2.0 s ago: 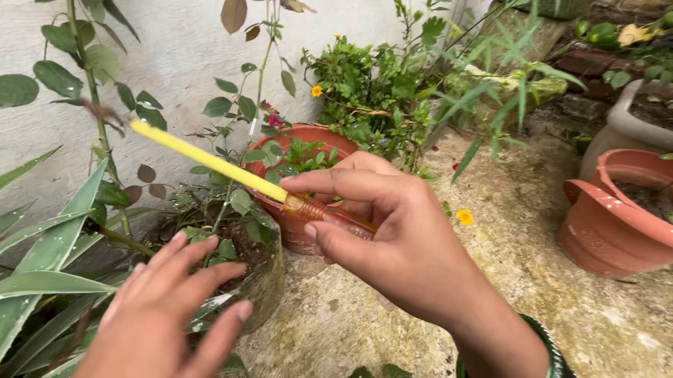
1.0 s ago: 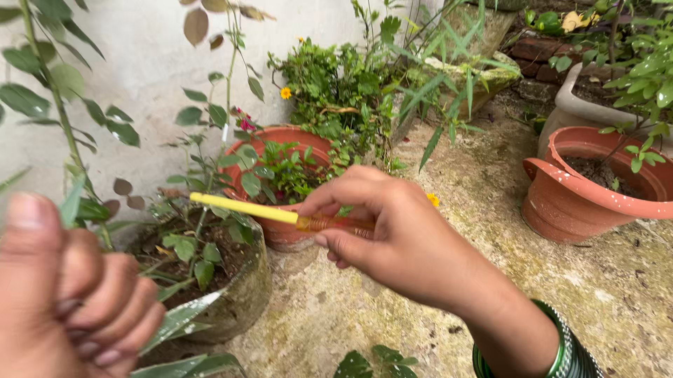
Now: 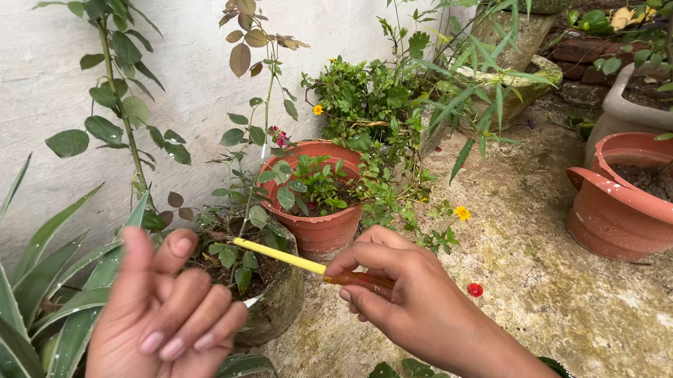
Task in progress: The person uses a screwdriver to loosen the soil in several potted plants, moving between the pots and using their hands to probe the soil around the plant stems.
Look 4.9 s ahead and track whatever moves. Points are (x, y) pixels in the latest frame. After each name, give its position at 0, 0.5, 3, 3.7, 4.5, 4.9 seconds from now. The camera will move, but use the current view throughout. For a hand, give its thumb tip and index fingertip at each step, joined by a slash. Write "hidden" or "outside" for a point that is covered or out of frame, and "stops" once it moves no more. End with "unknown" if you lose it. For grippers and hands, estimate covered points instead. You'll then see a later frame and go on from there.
yellow screwdriver with amber handle: (307, 265) (294, 268) (296, 265) (285, 261) (278, 262) (284, 257)
left hand: (127, 235)/(178, 253) (176, 243)/(198, 309) unknown
right hand: (352, 294)/(332, 281) (327, 282)/(321, 271) (314, 272)/(308, 266) (304, 263)/(301, 257) (294, 256)/(294, 242) (297, 257)/(301, 246)

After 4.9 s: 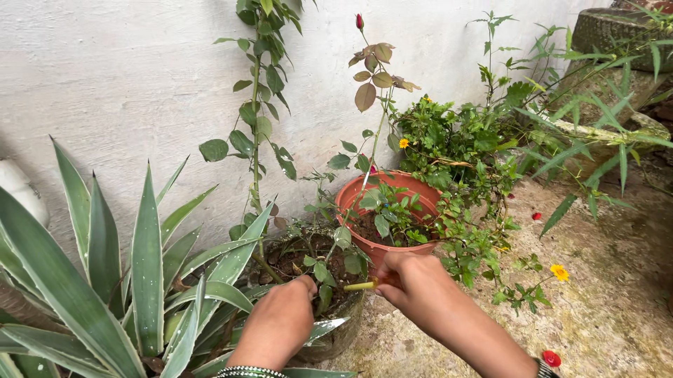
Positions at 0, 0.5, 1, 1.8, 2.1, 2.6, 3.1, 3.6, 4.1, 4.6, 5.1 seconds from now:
yellow screwdriver with amber handle: (368, 286) (367, 298) (362, 295) (357, 294) (361, 295) (360, 300) (367, 296) (365, 291) (365, 280) (369, 274) (374, 285)
left hand: (302, 301)/(310, 293) (300, 311)/(299, 307) (312, 315)/(301, 307) (285, 299)/(291, 281) (292, 296)/(292, 280) (300, 288)/(293, 281) (296, 290)/(300, 284) (321, 301)/(314, 289) (335, 308)/(324, 295) (386, 344)/(355, 341) (384, 344)/(358, 320)
right hand: (381, 288)/(385, 279) (383, 302)/(382, 288) (378, 300)/(378, 287) (375, 298)/(374, 287) (389, 299)/(390, 285) (383, 300)/(379, 290) (385, 299)/(383, 288) (385, 301)/(384, 294) (380, 295)/(377, 282) (387, 285)/(381, 268) (399, 297)/(392, 285)

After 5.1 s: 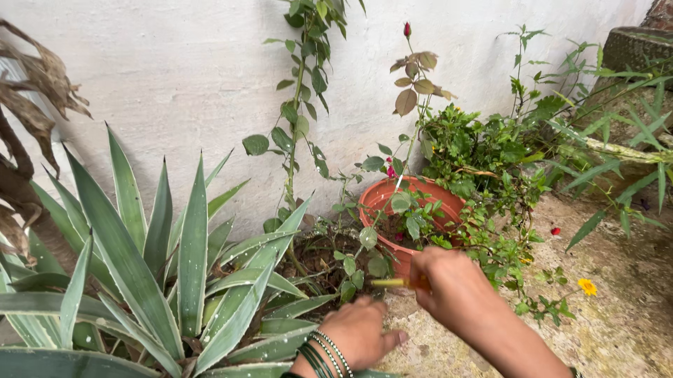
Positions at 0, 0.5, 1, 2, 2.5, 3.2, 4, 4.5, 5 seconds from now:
yellow screwdriver with amber handle: (397, 281) (400, 294) (390, 306) (385, 279) (391, 273) (401, 291) (397, 306) (396, 306) (401, 314)
left hand: (406, 339)/(378, 315) (399, 331)/(378, 298) (394, 343)/(375, 307) (391, 334)/(372, 321) (392, 340)/(370, 324) (392, 344)/(370, 327) (391, 347)/(371, 329) (393, 348)/(372, 330) (394, 326)/(378, 300)
right hand: (422, 294)/(416, 282) (423, 301)/(416, 295) (412, 332)/(406, 318) (403, 292)/(394, 280) (413, 295)/(404, 287) (429, 306)/(412, 293) (412, 331)/(415, 321) (408, 331)/(405, 341) (414, 336)/(420, 331)

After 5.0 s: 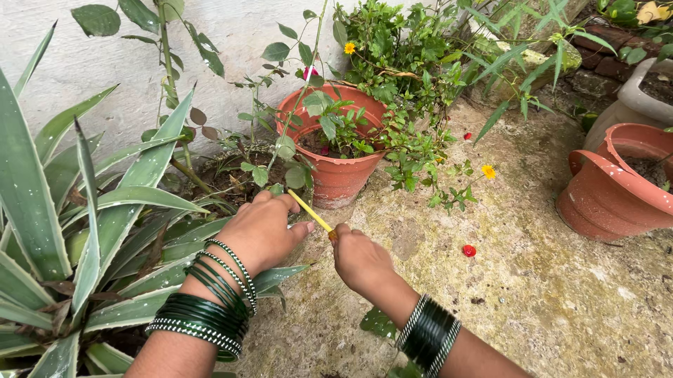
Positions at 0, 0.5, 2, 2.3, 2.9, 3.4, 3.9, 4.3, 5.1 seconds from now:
yellow screwdriver with amber handle: (321, 222) (320, 196) (341, 208) (339, 197) (346, 182) (305, 209) (297, 226) (282, 228) (277, 223)
left hand: (310, 230)/(294, 209) (308, 227)/(286, 197) (312, 215)/(279, 200) (288, 207)/(261, 203) (299, 252)/(267, 253) (304, 265)/(269, 265) (302, 268)/(271, 261) stops
right hand: (335, 239)/(341, 235) (334, 213)/(336, 207) (372, 216)/(354, 203) (372, 205)/(354, 187) (389, 188)/(369, 166) (335, 206)/(318, 199) (330, 222)/(311, 221) (309, 230)/(290, 224) (313, 226)/(293, 225)

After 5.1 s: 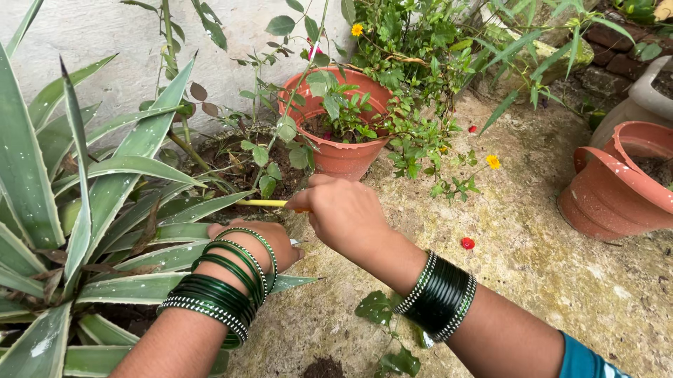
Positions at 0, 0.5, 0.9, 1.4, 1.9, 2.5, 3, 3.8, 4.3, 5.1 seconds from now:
yellow screwdriver with amber handle: (279, 204) (331, 175) (307, 195) (323, 190) (256, 197) (251, 192) (284, 193) (323, 149) (292, 168) (297, 164)
left hand: (301, 253)/(273, 246) (300, 248)/(274, 242) (299, 248)/(273, 240) (299, 249)/(272, 243) (301, 254)/(278, 240) (304, 253)/(278, 243) (302, 250)/(278, 244) (298, 204)/(269, 176) (298, 223)/(265, 196) (287, 192)/(242, 174)
right hand: (315, 209)/(295, 206) (375, 160)/(354, 171) (345, 193)/(326, 197) (364, 191)/(342, 189) (281, 217)/(263, 204) (281, 199)/(274, 199) (322, 199)/(298, 196) (372, 167)/(351, 142) (330, 178)/(309, 165) (329, 177)/(311, 165)

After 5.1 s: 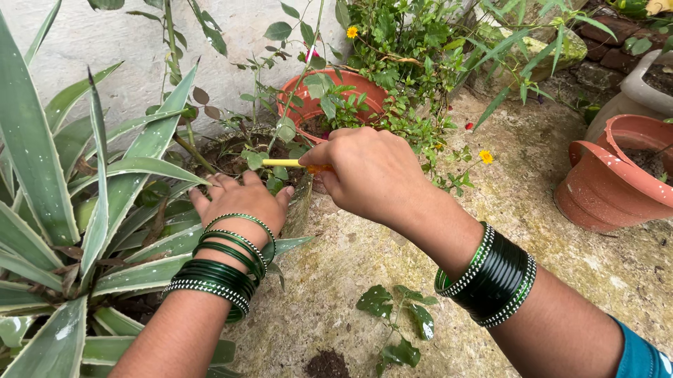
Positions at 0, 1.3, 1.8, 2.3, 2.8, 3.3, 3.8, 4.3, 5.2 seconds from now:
yellow screwdriver with amber handle: (296, 163) (292, 156) (293, 163) (292, 168) (288, 172) (274, 183) (268, 185) (263, 188) (253, 181)
left hand: (287, 191)/(243, 174) (277, 188)/(229, 168) (277, 199)/(234, 174) (273, 202)/(227, 178) (271, 201)/(226, 186) (283, 210)/(246, 212) (282, 215)/(244, 207) (278, 213)/(245, 211) (271, 207)/(242, 197)
right hand: (327, 174)/(309, 163) (331, 169)/(305, 166) (328, 172)/(308, 169) (328, 174)/(306, 173) (324, 179)/(301, 179) (317, 185)/(289, 187) (304, 177)/(285, 183) (299, 186)/(287, 189) (276, 187)/(270, 185)

